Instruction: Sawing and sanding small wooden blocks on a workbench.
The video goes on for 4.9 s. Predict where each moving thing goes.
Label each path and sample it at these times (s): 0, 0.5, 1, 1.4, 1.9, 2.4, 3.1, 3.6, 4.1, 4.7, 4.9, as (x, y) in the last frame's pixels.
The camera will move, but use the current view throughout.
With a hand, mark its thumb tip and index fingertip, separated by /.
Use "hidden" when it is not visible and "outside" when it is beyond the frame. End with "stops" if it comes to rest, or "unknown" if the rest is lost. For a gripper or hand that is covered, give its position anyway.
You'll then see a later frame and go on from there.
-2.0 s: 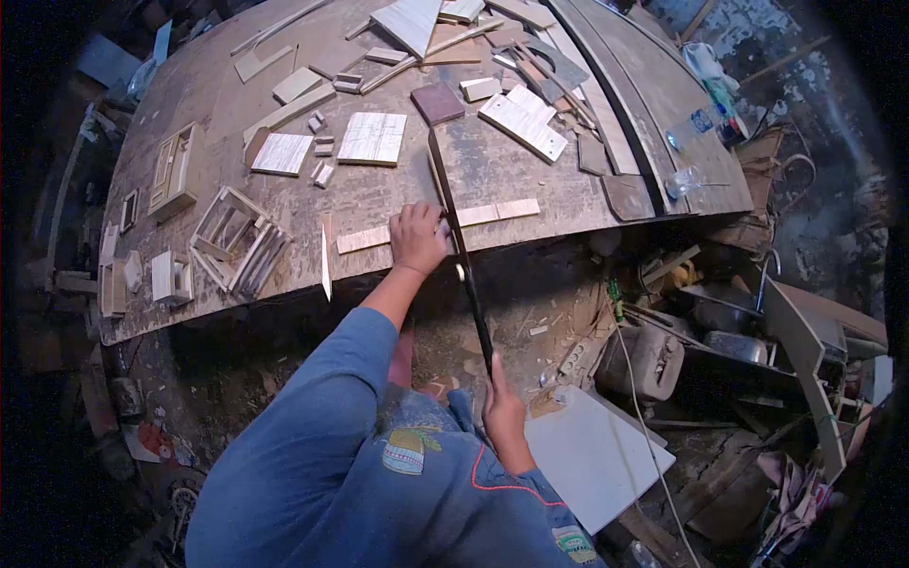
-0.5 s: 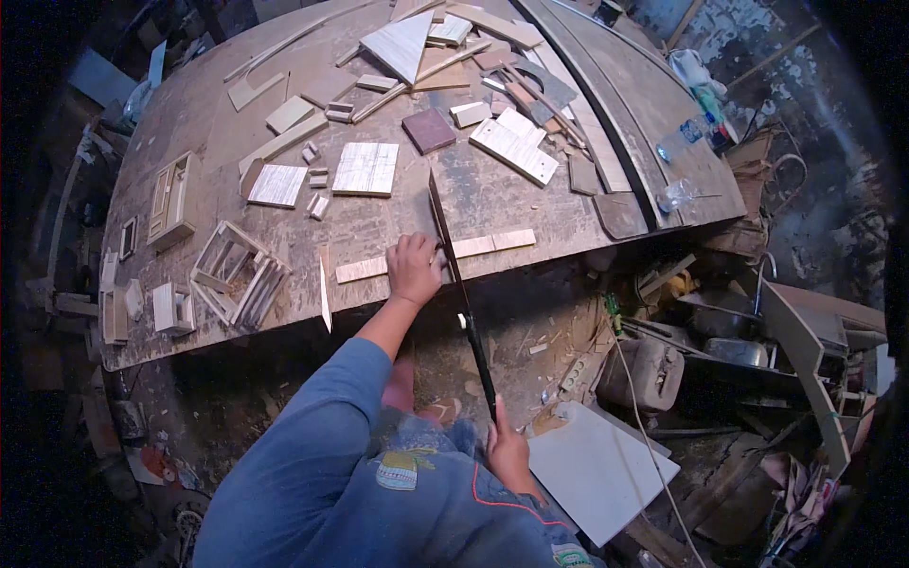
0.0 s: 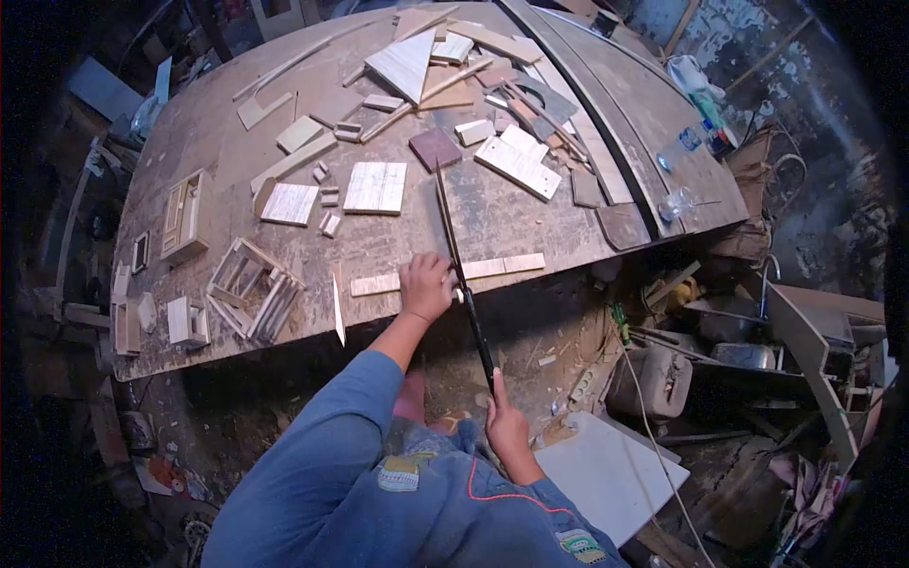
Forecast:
hand saw with black and orange handle: (466, 291) (468, 285) (471, 280) (471, 281) (473, 284) (477, 307) (471, 285) (464, 275) (472, 289) (479, 334) (475, 307)
right hand: (488, 403)/(499, 370) (494, 397)/(504, 363) (496, 392)/(510, 358) (493, 393)/(507, 359) (493, 383)/(504, 355) (499, 412)/(511, 381) (488, 391)/(504, 360) (482, 383)/(497, 350) (489, 398)/(502, 369) (497, 433)/(512, 402) (497, 418)/(510, 388)

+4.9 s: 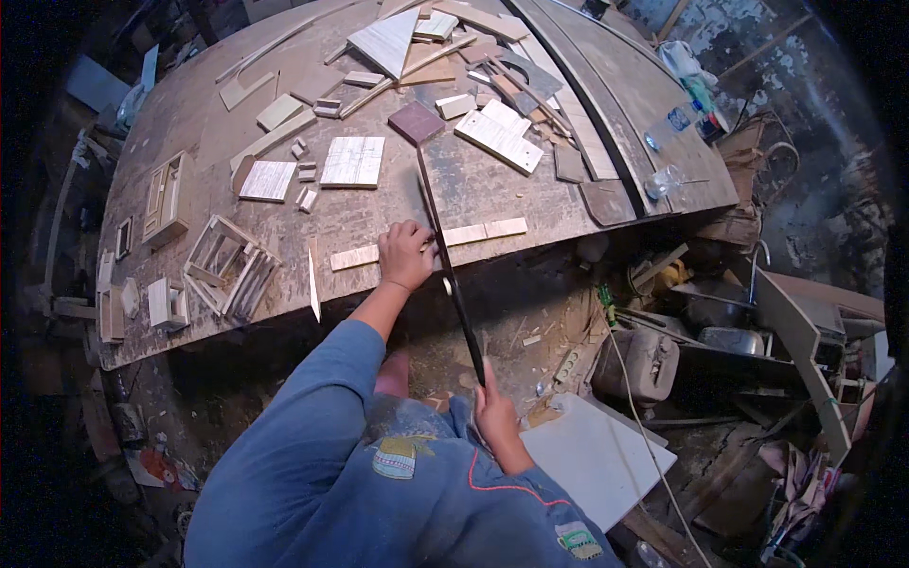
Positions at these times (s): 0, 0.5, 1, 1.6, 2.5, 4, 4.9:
hand saw with black and orange handle: (453, 284) (447, 260) (447, 257) (453, 300) (465, 242) (530, 235) (485, 269)
long light wooden strip: (425, 243) (425, 242) (429, 241) (421, 243) (372, 254) (477, 154) (477, 154)
short light wooden strip: hidden hidden hidden hidden (487, 232) (489, 241) (460, 251)
left hand: (434, 247)/(431, 237) (435, 246)/(430, 237) (433, 247)/(431, 237) (428, 247)/(424, 237) (428, 242)/(424, 230) (470, 251)/(474, 240) (443, 249)/(437, 240)
right hand: (477, 398)/(490, 367) (470, 372)/(482, 340) (469, 371)/(482, 339) (472, 395)/(486, 364) (499, 351)/(506, 318) (585, 318)/(582, 293) (540, 359)/(542, 330)

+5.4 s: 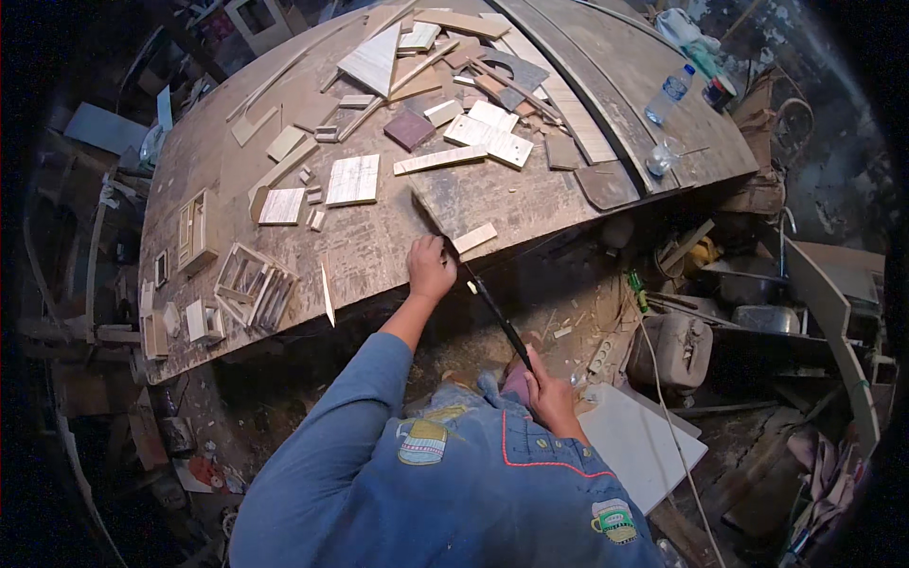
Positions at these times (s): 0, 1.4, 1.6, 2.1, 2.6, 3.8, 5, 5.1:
hand saw with black and orange handle: (477, 285) (461, 251) (459, 255) (465, 256) (456, 257) (498, 248) (480, 299) (485, 304)
short light wooden strip: (466, 243) (467, 237) (466, 240) (469, 239) (463, 242) (502, 233) (462, 234) (463, 234)
left hand: (448, 256)/(444, 245) (451, 255)/(448, 244) (447, 256)/(446, 245) (450, 254)/(449, 243) (443, 257)/(440, 246) (480, 253)/(478, 232) (441, 252)/(436, 238) (442, 253)/(437, 239)
right hand: (526, 375)/(530, 346) (505, 356)/(512, 327) (504, 353)/(511, 322) (510, 350)/(516, 320) (503, 354)/(509, 325) (529, 345)/(537, 318) (518, 387)/(524, 362) (522, 394)/(529, 370)

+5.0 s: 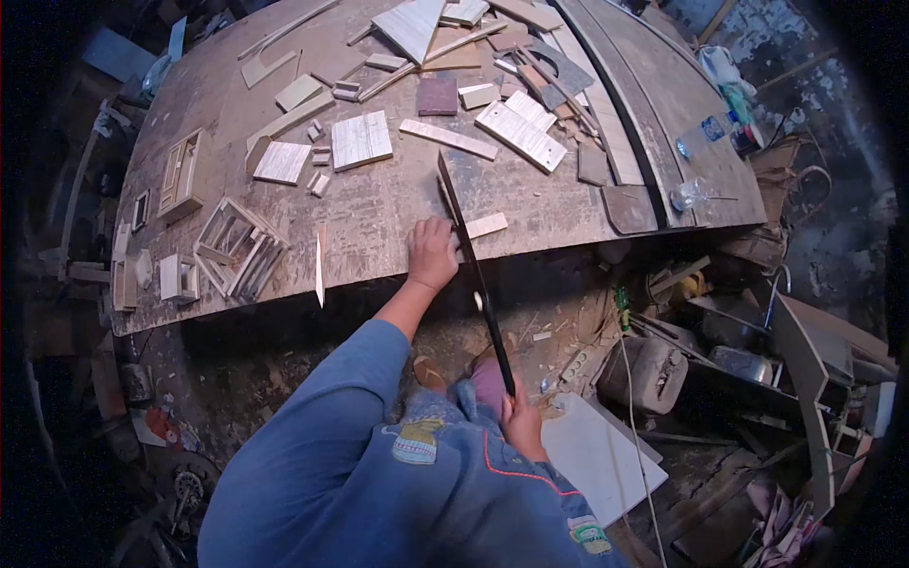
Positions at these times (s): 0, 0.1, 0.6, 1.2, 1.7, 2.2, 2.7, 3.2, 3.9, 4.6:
hand saw with black and orange handle: (483, 300) (486, 305) (474, 266) (471, 239) (477, 260) (473, 262) (472, 262) (519, 234) (550, 124) (550, 124)
short light wooden strip: (476, 229) (477, 229) (480, 236) (482, 227) (478, 227) (470, 234) (470, 235) (471, 239) (531, 196) (522, 186)
left hand: (450, 243)/(448, 227) (452, 244)/(449, 228) (455, 249)/(454, 232) (456, 246)/(456, 228) (455, 243)/(453, 225) (451, 243)/(448, 235) (446, 244)/(445, 232) (451, 254)/(450, 236) (518, 210)/(516, 199) (517, 188)/(517, 183)
right hand: (503, 395)/(514, 371) (506, 402)/(517, 379) (494, 367)/(507, 343) (496, 357)/(507, 331) (500, 365)/(511, 341) (505, 371)/(515, 344) (504, 367)/(513, 341) (539, 340)/(549, 318) (540, 203)/(542, 185) (521, 194)/(522, 191)

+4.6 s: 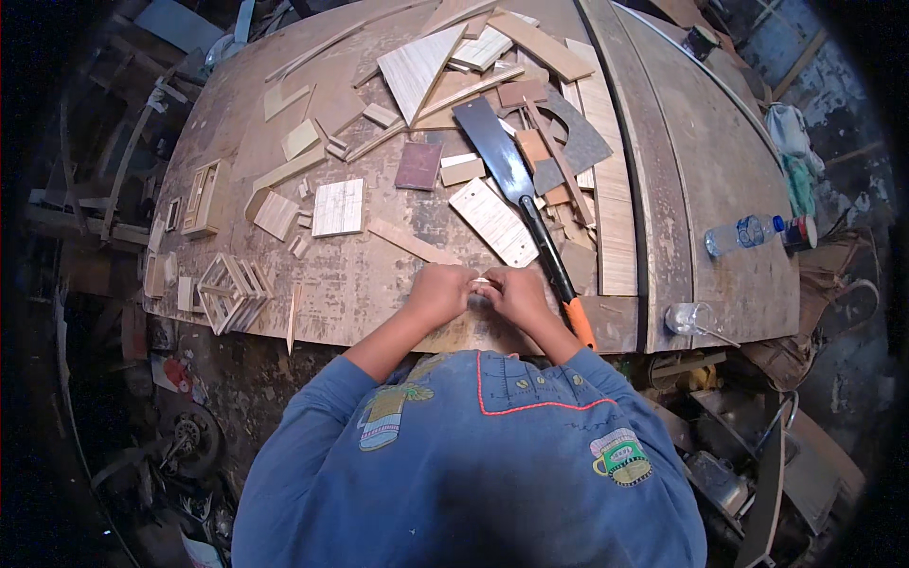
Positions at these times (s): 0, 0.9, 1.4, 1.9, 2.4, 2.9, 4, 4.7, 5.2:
hand saw with black and orange handle: (530, 212) (530, 212) (530, 212) (530, 212) (529, 208) (492, 224) (428, 372) (428, 368) (440, 386)
short light wooden strip: (481, 283) (413, 287) (404, 292) (434, 280) (455, 270) (419, 277) (415, 292) (416, 293) (414, 314)
left hand: (472, 286)/(476, 279) (403, 285)/(408, 278) (394, 295)/(394, 291) (419, 278)/(425, 290) (432, 291)/(431, 293) (402, 296)/(401, 288) (397, 306)/(392, 301) (395, 301)/(390, 300) (397, 326)/(395, 320)
right hand: (478, 292)/(485, 285) (411, 297)/(418, 287) (407, 301)/(410, 299) (442, 286)/(445, 269) (515, 249)/(529, 224) (528, 303)/(532, 280) (445, 418)/(456, 401) (443, 419)/(456, 403) (454, 436)/(465, 423)

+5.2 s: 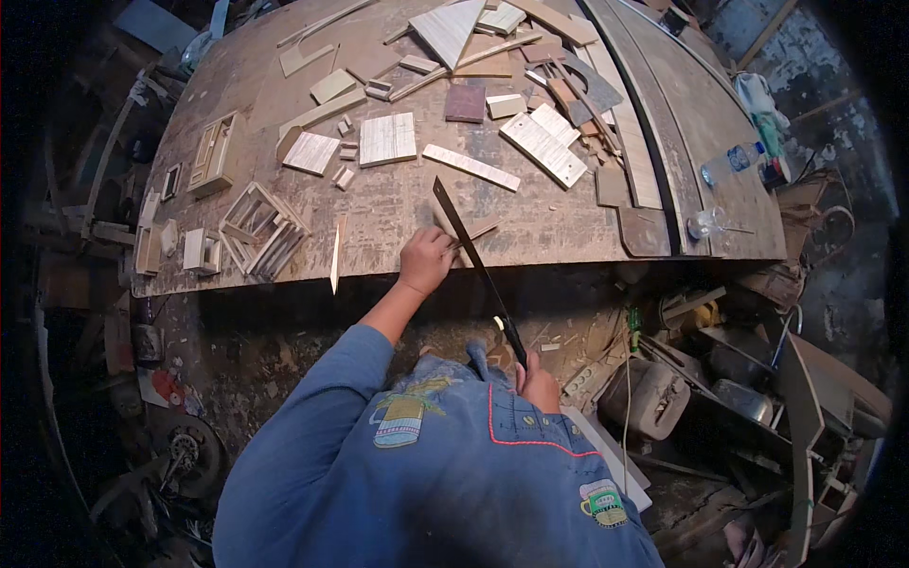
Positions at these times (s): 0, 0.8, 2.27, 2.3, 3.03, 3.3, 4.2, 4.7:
hand saw with black and orange handle: (500, 312) (497, 314) (487, 300) (487, 301) (475, 272) (479, 277) (490, 313) (481, 272)
short light wooden strip: (472, 237) (474, 235) (475, 238) (475, 238) (484, 247) (485, 255) (484, 249) (490, 253)
left hand: (453, 252)/(451, 245) (452, 253)/(448, 244) (451, 256)/(445, 253) (451, 256)/(445, 252) (460, 262)/(457, 250) (465, 265)/(463, 256) stops
right hand: (518, 367)/(527, 351) (515, 369)/(526, 352) (503, 358)/(515, 337) (504, 358)/(515, 337) (489, 329)/(500, 311) (490, 334)/(501, 317) (499, 364)/(510, 352) (489, 325)/(502, 313)

